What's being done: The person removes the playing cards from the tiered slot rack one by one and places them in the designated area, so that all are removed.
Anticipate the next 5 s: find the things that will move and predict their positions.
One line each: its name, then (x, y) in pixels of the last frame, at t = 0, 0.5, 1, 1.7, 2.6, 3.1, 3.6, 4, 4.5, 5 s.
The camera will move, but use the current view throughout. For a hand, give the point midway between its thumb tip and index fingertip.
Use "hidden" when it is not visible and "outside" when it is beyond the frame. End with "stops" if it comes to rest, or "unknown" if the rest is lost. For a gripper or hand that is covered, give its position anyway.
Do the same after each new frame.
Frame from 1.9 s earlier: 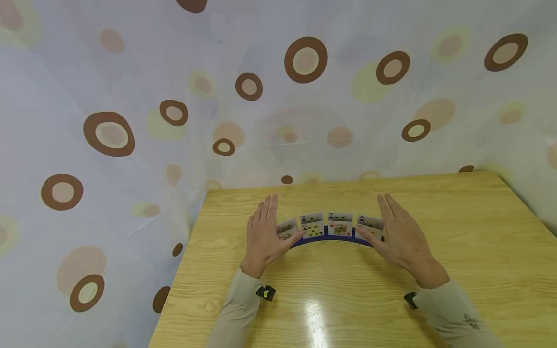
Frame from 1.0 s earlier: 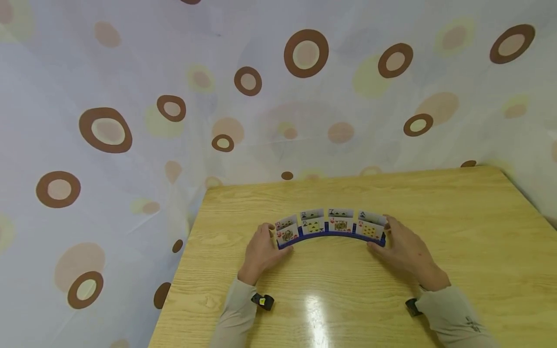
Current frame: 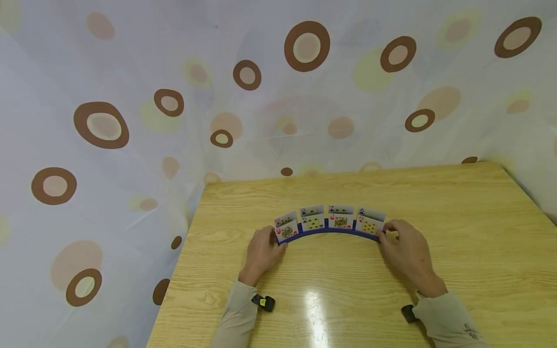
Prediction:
eight of diamonds card: (369, 226) (368, 227) (370, 229) (365, 251) (343, 255) (345, 261) stops
right hand: (382, 230) (381, 231) (384, 232) (378, 250) (356, 250) (358, 254) (358, 247) (359, 230) (358, 221) (357, 219)

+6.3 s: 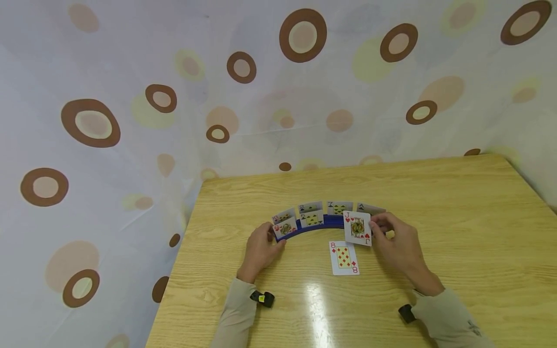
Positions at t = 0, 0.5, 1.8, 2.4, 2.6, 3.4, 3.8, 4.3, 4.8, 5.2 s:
jack of hearts card: (358, 228) (365, 239) (370, 256) (370, 257) (369, 257) (366, 267) stops
right hand: (374, 222) (379, 227) (384, 244) (383, 244) (384, 245) (375, 235) (357, 226) (339, 219) stops

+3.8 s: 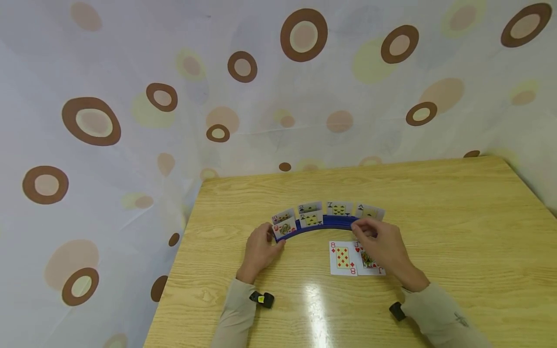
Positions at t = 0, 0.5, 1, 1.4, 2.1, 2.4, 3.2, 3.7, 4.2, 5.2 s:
five of clubs card: (312, 219) (312, 219) (312, 219) (312, 219) (312, 219) (312, 223) (312, 222) (318, 220) (329, 226) (351, 235)
right hand: (356, 226) (338, 219) (338, 219) (334, 217) (329, 216) (328, 215) (327, 215) (334, 215) (343, 218) (364, 224)

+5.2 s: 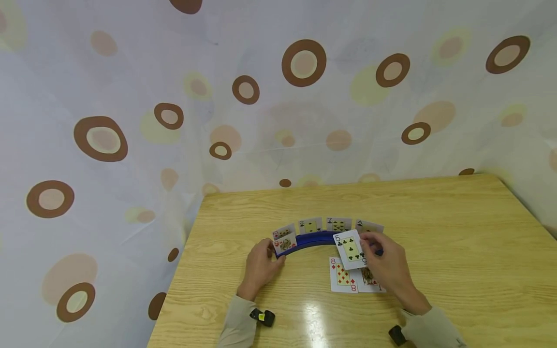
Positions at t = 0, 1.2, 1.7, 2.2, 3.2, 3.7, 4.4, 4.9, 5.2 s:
five of clubs card: (351, 249) (377, 263) (388, 268) (395, 272) stops
right hand: (363, 238) (388, 249) (399, 255) (407, 257) (409, 259) (408, 257) (390, 251) (368, 256) (354, 253)

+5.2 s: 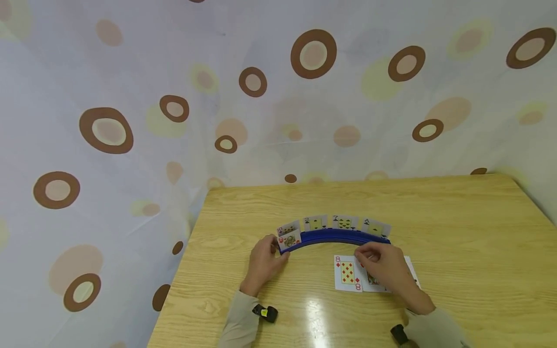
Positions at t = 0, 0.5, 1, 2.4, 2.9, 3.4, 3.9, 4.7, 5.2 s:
queen of hearts card: (290, 240) (290, 240) (290, 240) (289, 240) (289, 241) (291, 240) (302, 242) (327, 242) (345, 244)
right hand: (359, 252) (337, 240) (323, 233) (305, 235) (304, 235) (306, 234) (318, 235) (343, 237) (362, 240)

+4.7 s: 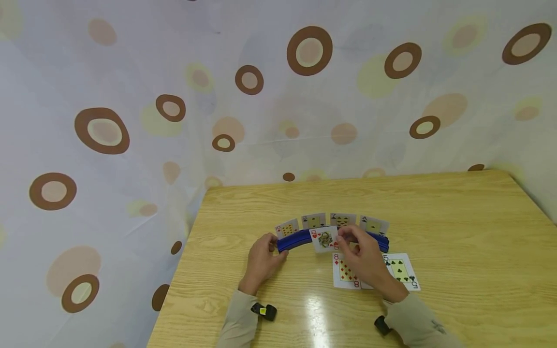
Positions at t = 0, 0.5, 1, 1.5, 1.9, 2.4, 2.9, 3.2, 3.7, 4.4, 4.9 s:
queen of hearts card: (326, 240) (343, 242) (360, 245) (376, 242) (388, 247) (398, 252) (412, 256) (417, 260) (427, 265) stops
right hand: (342, 234) (360, 237) (376, 241) (393, 239) (403, 243) (414, 247) (425, 249) (432, 251) (442, 254) stops

